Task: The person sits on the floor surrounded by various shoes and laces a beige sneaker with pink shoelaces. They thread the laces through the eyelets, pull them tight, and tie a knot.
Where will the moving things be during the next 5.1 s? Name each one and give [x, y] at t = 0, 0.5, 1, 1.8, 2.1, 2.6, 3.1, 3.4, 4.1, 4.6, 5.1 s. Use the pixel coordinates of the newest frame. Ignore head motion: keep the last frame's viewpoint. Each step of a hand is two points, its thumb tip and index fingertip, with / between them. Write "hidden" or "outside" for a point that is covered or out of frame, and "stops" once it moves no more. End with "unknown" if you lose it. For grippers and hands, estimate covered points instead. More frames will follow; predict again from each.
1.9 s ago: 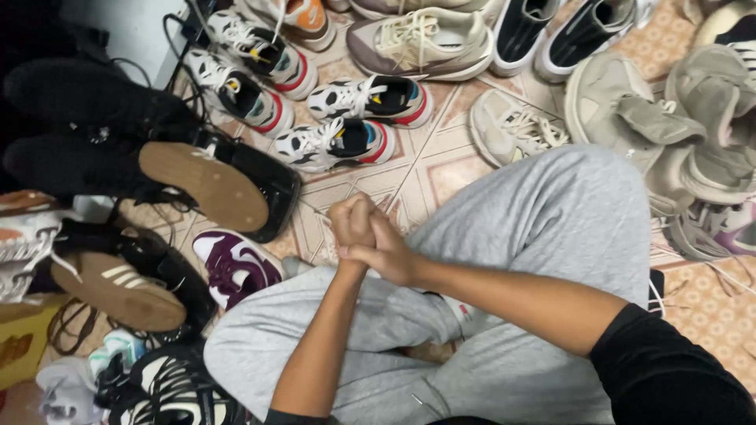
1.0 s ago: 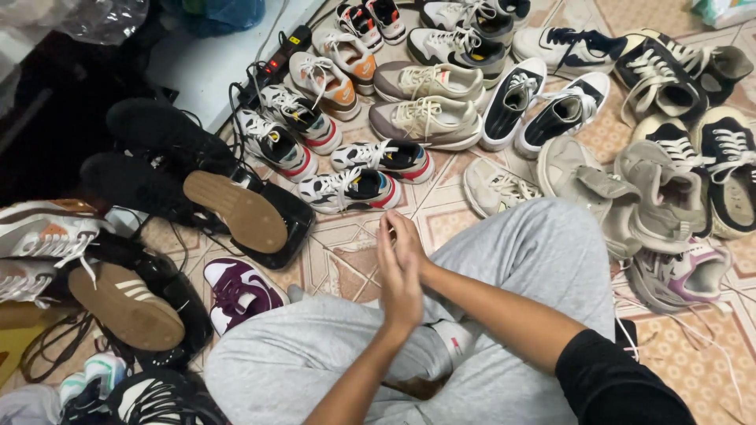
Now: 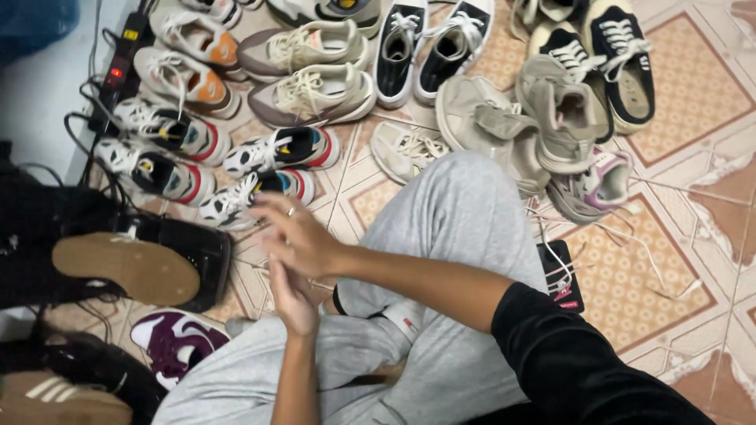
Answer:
beige mesh sneaker with loose tongue: [490, 128] [490, 128] [490, 128] [510, 105] [329, 160] [280, 184] [288, 177] stops
beige mesh sneaker: [558, 112] [558, 112] [558, 112] [558, 112] [558, 112] [558, 112] [558, 112] [545, 124] [576, 87] [291, 191] [235, 236]
left hand: [274, 262]/[276, 232] [396, 277]/[384, 254] [424, 270]/[387, 235] [417, 301]/[382, 264] [351, 302]/[332, 279] [361, 291]/[351, 280] [370, 289]/[375, 281] [411, 398]/[455, 376] outside/[396, 414] [235, 302]/[240, 302] [252, 267]/[237, 259]
right hand: [265, 243]/[248, 215] [336, 224]/[335, 236] [492, 270]/[485, 268] [545, 199]/[557, 164] [360, 251]/[370, 217] [321, 253]/[313, 237] [339, 232]/[342, 217] [533, 107]/[549, 100] [582, 108]/[584, 119] [308, 259]/[311, 234] [269, 275]/[267, 269]

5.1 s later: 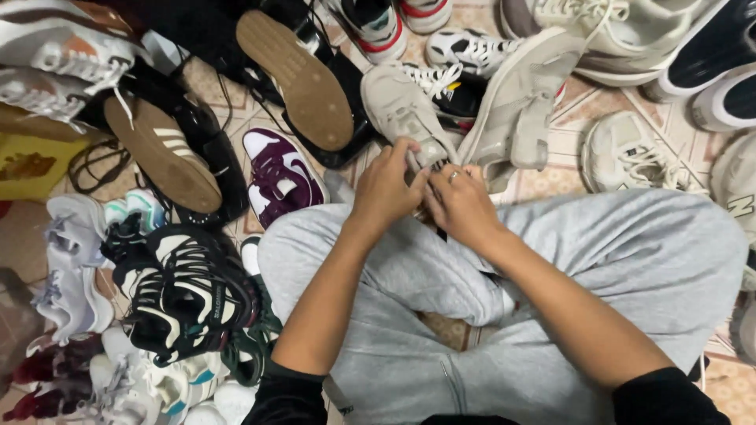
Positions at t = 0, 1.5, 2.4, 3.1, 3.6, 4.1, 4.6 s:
pink shoelace: hidden [469, 146] [452, 170] [493, 193] [505, 194] [495, 176] [559, 169]
left hand: [427, 178]/[415, 156] [337, 141]/[347, 138] [435, 167]/[430, 167] [466, 159]/[471, 164] [497, 213]/[501, 222] [476, 199]/[456, 234] [470, 210]/[443, 236]
right hand: [426, 193]/[429, 187] [610, 136]/[594, 120] [394, 229]/[394, 224] [705, 339]/[707, 334] [521, 194]/[493, 210] [560, 118]/[538, 128] outside/[755, 68]

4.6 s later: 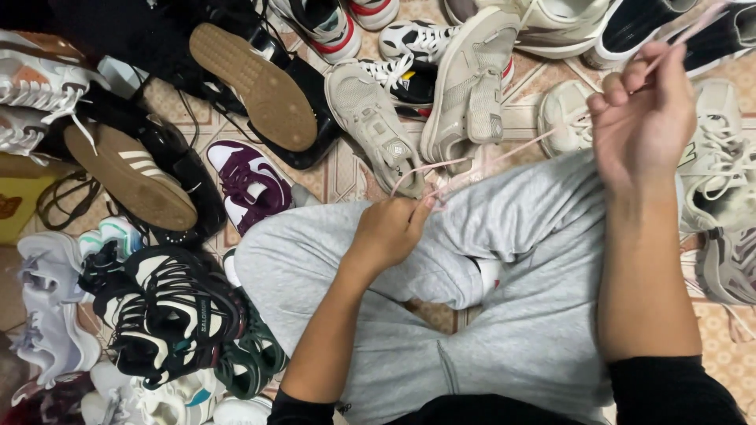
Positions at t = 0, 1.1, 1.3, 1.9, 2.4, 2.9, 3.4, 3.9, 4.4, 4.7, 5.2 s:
beige mesh sneaker: [374, 128] [374, 128] [363, 122] [363, 119] [362, 116] [361, 109] [363, 109] [360, 106] [363, 105] stops
pink shoelace: [502, 156] [423, 192] [405, 184] [401, 176] [402, 177] [398, 174] stops
left hand: [429, 203]/[408, 231] [382, 157]/[367, 155] [368, 130]/[340, 120] [342, 138]/[331, 108] [340, 135]/[332, 105] [342, 130]/[327, 99] [340, 126]/[327, 101] [337, 126]/[330, 102] [338, 129]/[335, 104] [341, 126]/[337, 103] [344, 126]/[335, 103]
right hand: [686, 50]/[653, 47] [524, 73]/[518, 82] [414, 95]/[412, 105] [372, 99]/[375, 98] [375, 99]/[375, 96] [372, 89]/[373, 91] [376, 91]/[375, 94] [376, 94]/[372, 93] [379, 97]/[374, 97] [372, 94]/[368, 93] [382, 95]/[380, 93]

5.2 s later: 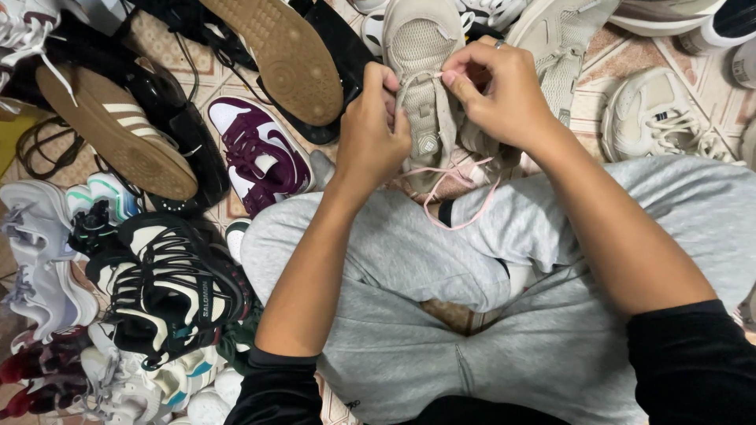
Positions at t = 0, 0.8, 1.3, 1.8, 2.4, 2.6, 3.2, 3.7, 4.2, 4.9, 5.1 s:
pink shoelace: [455, 177] [452, 173] [454, 168] [447, 148] [438, 79] [436, 78] [424, 76] [420, 73] [409, 74] [402, 73] [408, 72]
left hand: [399, 116]/[395, 87] [400, 116]/[410, 84] [405, 83]/[412, 62] [403, 77]/[407, 69] [361, 56]/[368, 51] [346, 47]/[352, 46] [274, 33]/[276, 25] [222, 26]/[218, 19] [172, 34]/[166, 30] [57, 107]/[60, 106] [47, 131]/[49, 126]
right hand: [451, 78]/[449, 76] [446, 87]/[448, 80] [442, 93]/[442, 70] [450, 94]/[445, 64] [446, 89]/[443, 84] [451, 79]/[439, 90] [448, 86]/[450, 104] [468, 86]/[471, 109] [491, 99]/[492, 105] [451, 79]/[442, 75] [450, 81]/[439, 74]

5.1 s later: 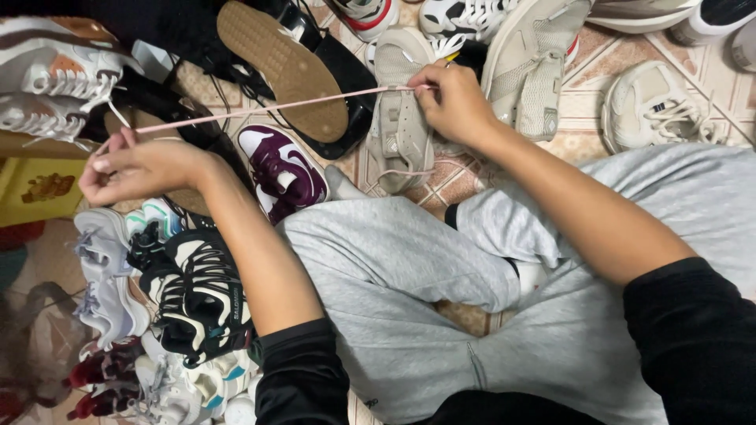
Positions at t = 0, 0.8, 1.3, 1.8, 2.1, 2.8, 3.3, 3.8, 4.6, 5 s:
pink shoelace: [384, 89] [405, 83] [417, 87] [418, 78] [416, 78] [414, 78] [414, 76] [399, 82] [385, 81] [383, 81]
left hand: [93, 161]/[95, 158] [387, 85]/[389, 72] [417, 90]/[418, 81] [409, 77]/[412, 69] [407, 77]/[409, 70] [402, 71]/[402, 65] [396, 86]/[386, 68] [364, 81]/[359, 82] [305, 70]/[308, 76] [281, 62]/[288, 66]
right hand: [423, 93]/[414, 88] [438, 88]/[432, 88] [435, 92]/[431, 87] [425, 86]/[425, 82] [421, 93]/[415, 97] [424, 100]/[433, 98] [437, 94]/[435, 91] [454, 88]/[449, 80] [414, 93]/[411, 88] [413, 93]/[408, 84]

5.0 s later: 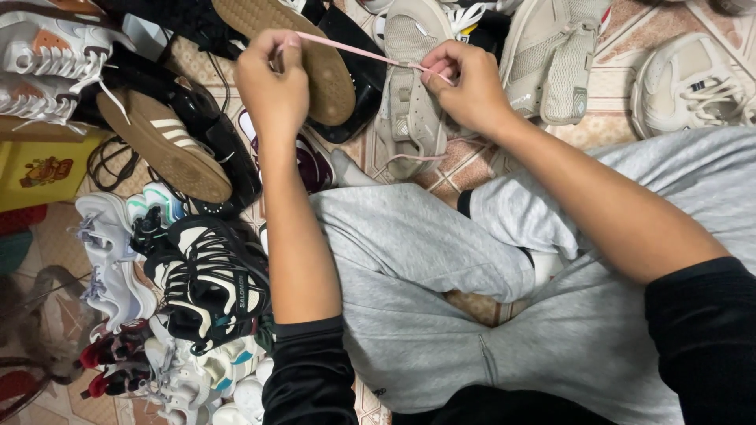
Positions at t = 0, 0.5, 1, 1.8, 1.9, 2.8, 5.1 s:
beige mesh sneaker: [415, 89] [415, 89] [415, 89] [419, 100] [416, 101] [431, 67] [431, 67]
pink shoelace: [399, 64] [395, 61] [399, 63] [386, 78] [380, 78] [334, 120] [411, 41]
left hand: [292, 41]/[299, 46] [261, 34]/[274, 40] [268, 47]/[278, 51] [256, 26]/[271, 63] [255, 26]/[271, 63] outside/[104, 150] [137, 53]/[147, 55]
right hand: [429, 78]/[425, 68] [438, 88]/[436, 80] [443, 95]/[446, 88] [432, 102]/[414, 53] [429, 99]/[410, 59] unknown

